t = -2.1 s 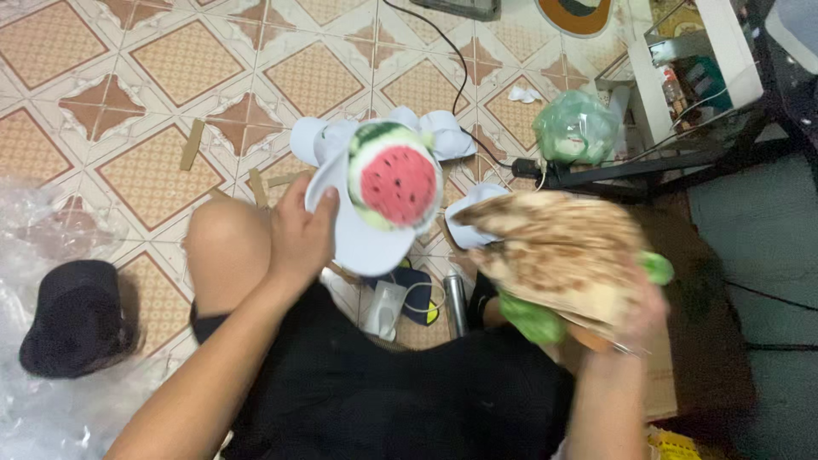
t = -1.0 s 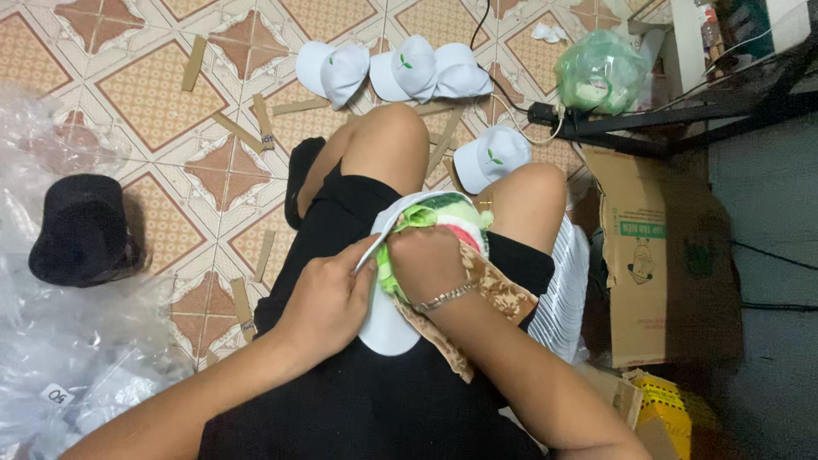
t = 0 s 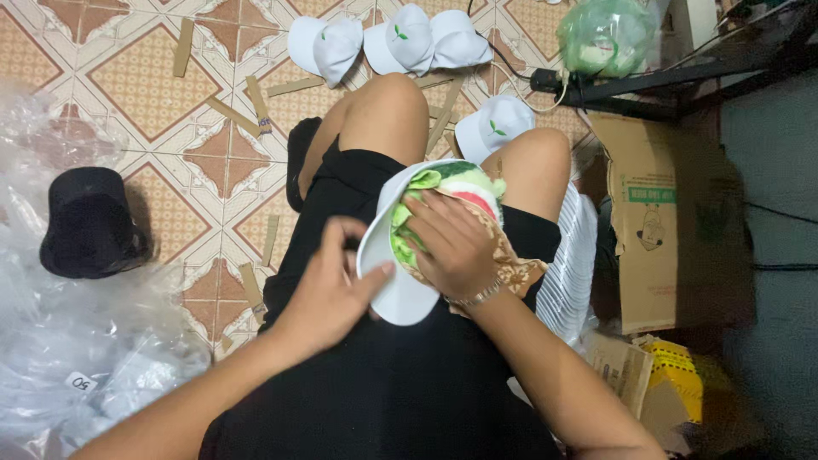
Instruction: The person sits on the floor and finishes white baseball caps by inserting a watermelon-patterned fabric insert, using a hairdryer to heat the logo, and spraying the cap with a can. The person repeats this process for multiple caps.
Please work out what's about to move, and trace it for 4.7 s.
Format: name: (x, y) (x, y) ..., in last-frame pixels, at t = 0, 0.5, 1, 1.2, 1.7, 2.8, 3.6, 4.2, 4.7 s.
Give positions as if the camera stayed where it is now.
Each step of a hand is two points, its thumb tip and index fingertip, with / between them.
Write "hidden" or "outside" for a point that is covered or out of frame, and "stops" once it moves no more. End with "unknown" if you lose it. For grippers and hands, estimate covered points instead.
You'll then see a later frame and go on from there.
white baseball cap with green sprout logo: (406, 249) (404, 250) (396, 252) (402, 242) (402, 243) (404, 242) (468, 240) (423, 212) (414, 211)
watermelon-patterned plush insert: (468, 192) (463, 202) (463, 192) (470, 197) (461, 212) (462, 199) (467, 222) (471, 239) (475, 225)
brown and green patterned cloth: (460, 249) (459, 247) (447, 249) (449, 241) (412, 221) (412, 233) (432, 224) (449, 217) (428, 240)
left hand: (387, 268)/(379, 238) (382, 298)/(384, 307) (378, 282)/(386, 283) (400, 289)/(402, 278) (382, 300)/(386, 300) (385, 254)/(383, 191) (469, 345)/(510, 279) (411, 274)/(402, 243) (390, 255)/(379, 278)
right hand: (405, 240)/(407, 224) (403, 276)/(402, 274) (478, 267)/(517, 241) (493, 272)/(505, 274) (405, 269)/(410, 274) (418, 254)/(425, 223) (429, 287)/(425, 268) (430, 273)/(434, 252) (390, 255)/(389, 247)

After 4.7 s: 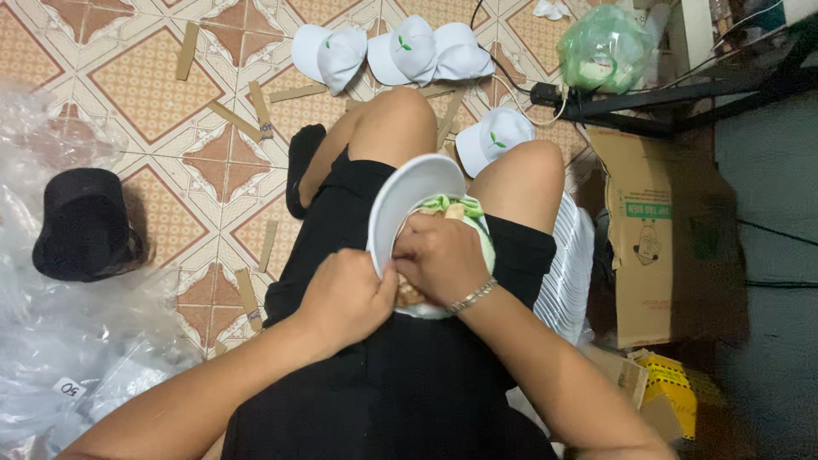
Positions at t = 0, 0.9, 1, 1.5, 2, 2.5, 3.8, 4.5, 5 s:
white baseball cap with green sprout logo: (419, 220) (457, 225) (434, 217) (426, 232) (435, 308) (425, 314) (434, 254) (433, 309) (453, 299)
watermelon-patterned plush insert: (481, 236) (463, 250) (461, 251) hidden hidden hidden (435, 290) hidden hidden
brown and green patterned cloth: (432, 249) (506, 232) (464, 223) (480, 233) hidden hidden (403, 289) hidden hidden
left hand: (394, 265)/(382, 287) (436, 278)/(423, 275) (422, 265)/(409, 266) (404, 284)/(395, 281) (372, 310)/(362, 314) (404, 294)/(403, 242) (444, 216)/(434, 216) (443, 261)/(450, 206) (447, 230)/(453, 209)
right hand: (393, 263)/(393, 255) (431, 288)/(438, 272) (420, 285)/(423, 272) (397, 254)/(402, 241) (478, 292)/(519, 267) (466, 278)/(488, 232) (443, 244)/(444, 235) (467, 268)/(485, 227) (497, 253)/(493, 215)

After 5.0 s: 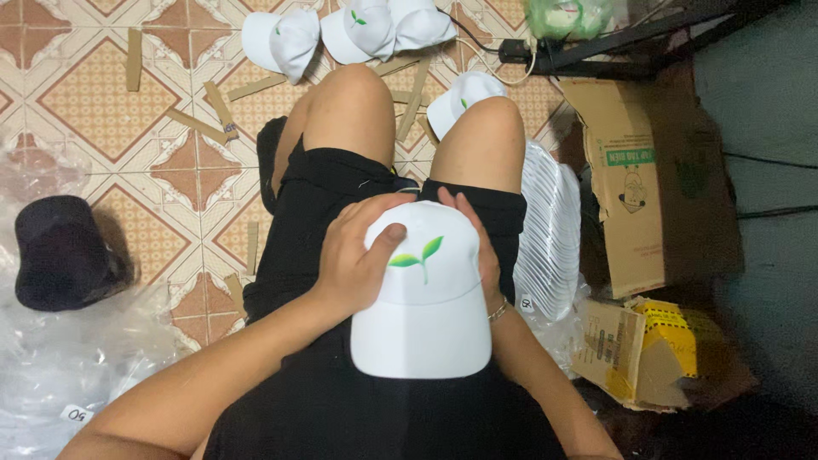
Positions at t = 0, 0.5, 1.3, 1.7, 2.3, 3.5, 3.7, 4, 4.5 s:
white baseball cap with green sprout logo: (421, 289) (409, 292) (438, 107) (329, 18) outside (386, 10) (386, 13) (377, 7) (390, 8)
white hairdryer-like handheld steamer: hidden hidden hidden (364, 242) (369, 222) outside outside outside outside
left hand: (400, 221)/(406, 197) (386, 199)/(415, 209) (402, 183)/(419, 129) (313, 49)/(325, 13) (294, 34)/outside outside (336, 50)/(369, 19) (325, 41)/(350, 11) (333, 22)/outside
right hand: (463, 234)/(456, 195) (440, 249)/(452, 199) (473, 116)/(549, 49) (396, 167)/(413, 164) (346, 247)/(355, 249) (481, 28)/(503, 11) (455, 44)/(476, 27) (451, 39)/(473, 17) (445, 87)/(487, 26)

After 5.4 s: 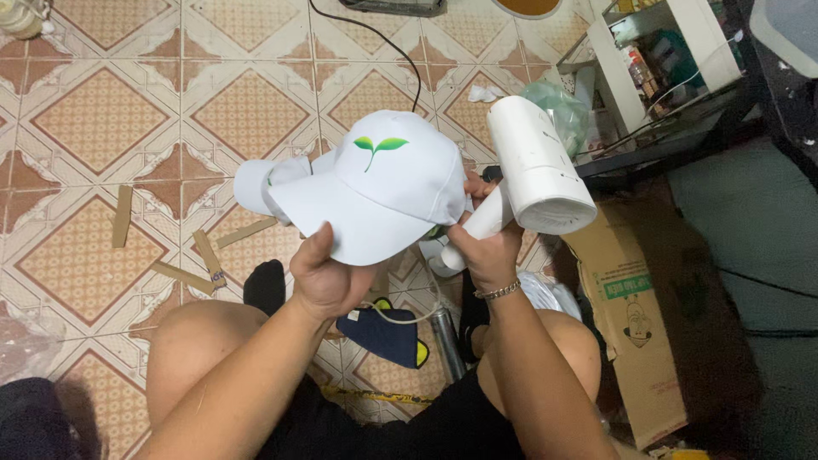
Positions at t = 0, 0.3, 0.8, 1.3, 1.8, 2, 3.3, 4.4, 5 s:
white baseball cap with green sprout logo: (377, 185) (381, 188) (330, 162) (335, 165) (337, 164) (336, 162) (327, 160) (326, 162) (329, 169)
white hairdryer-like handheld steamer: (534, 172) (522, 164) (450, 205) (460, 200) (472, 196) (460, 202) (444, 215) (442, 222) (452, 219)
left hand: (334, 233)/(366, 181) (353, 262)/(367, 205) (363, 237)/(368, 225) (365, 242)/(368, 238) (361, 246)/(364, 235) (358, 243)/(362, 221) (349, 242)/(356, 233) (341, 245)/(345, 247) (344, 246)/(353, 246)
right hand: (448, 227)/(476, 186) (450, 219)/(474, 184) (446, 242)/(446, 232) (458, 229)/(444, 222) (462, 226)/(449, 220) (459, 228)/(449, 221) (446, 242)/(436, 231) (444, 246)/(434, 234) (452, 249)/(443, 237)

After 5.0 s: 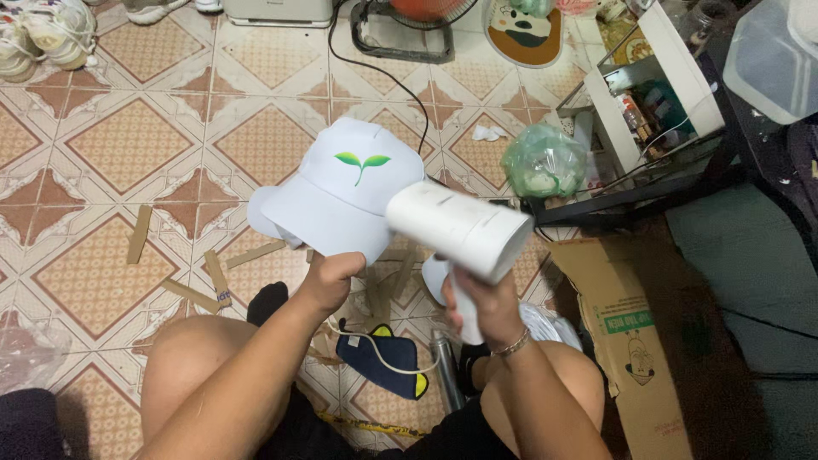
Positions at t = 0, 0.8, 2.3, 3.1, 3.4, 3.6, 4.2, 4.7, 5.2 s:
white baseball cap with green sprout logo: (345, 188) (353, 188) (358, 191) (361, 205) (361, 209) (364, 216) (351, 212) (350, 217) (360, 222)
white hairdryer-like handheld steamer: (459, 234) (462, 234) (498, 229) (517, 214) (519, 212) (527, 217) (508, 221) (507, 233) (513, 214)
left hand: (357, 261)/(365, 261) (361, 257)/(366, 255) (349, 286)/(359, 271) (332, 296)/(365, 264) (327, 304)/(360, 267) (321, 304)/(357, 273) (313, 299)/(348, 264) (310, 306)/(342, 279) (321, 307)/(354, 277)
right hand: (459, 266)/(451, 255) (460, 266)/(455, 255) (502, 259)/(486, 249) (529, 250)/(499, 252) (537, 246)/(505, 254) (545, 251)/(510, 254) (523, 252)/(493, 255) (529, 262)/(501, 258) (526, 253)/(504, 251)

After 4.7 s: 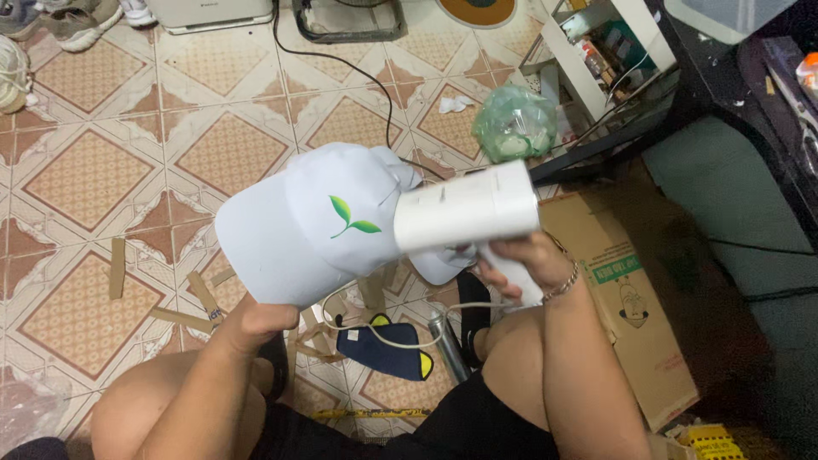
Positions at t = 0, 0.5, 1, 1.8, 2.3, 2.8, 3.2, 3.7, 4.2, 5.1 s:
white baseball cap with green sprout logo: (313, 222) (322, 225) (347, 212) (347, 187) (339, 188) (337, 195) (337, 197) (346, 201) (351, 208) (352, 190)
watermelon-patterned plush insert: hidden hidden hidden hidden (298, 163) (297, 176) (306, 178) (316, 182) (322, 192) (314, 159)
brown and green patterned cloth: hidden hidden hidden hidden (309, 168) (313, 179) (321, 179) (332, 178) (339, 190) (321, 167)
white hairdryer-like handheld steamer: (468, 212) (472, 192) (544, 147) (519, 162) (449, 187) (429, 206) (423, 211) (426, 220) (423, 229) (513, 156)
left hand: (287, 318)/(317, 285) (296, 318)/(327, 281) (322, 301)/(334, 284) (323, 271)/(331, 238) (330, 277)/(333, 235) (333, 281)/(341, 239) (329, 280)/(343, 236) (321, 282)/(346, 237) (324, 287)/(353, 243) (332, 286)/(328, 208)
right hand: (494, 238)/(468, 238) (490, 229)/(469, 230) (524, 185)/(510, 183) (499, 197)/(480, 190) (445, 224)/(431, 231) (433, 230)/(420, 237) (425, 245)/(421, 238) (431, 263)/(433, 228) (440, 263)/(436, 220) (478, 190)/(473, 191)

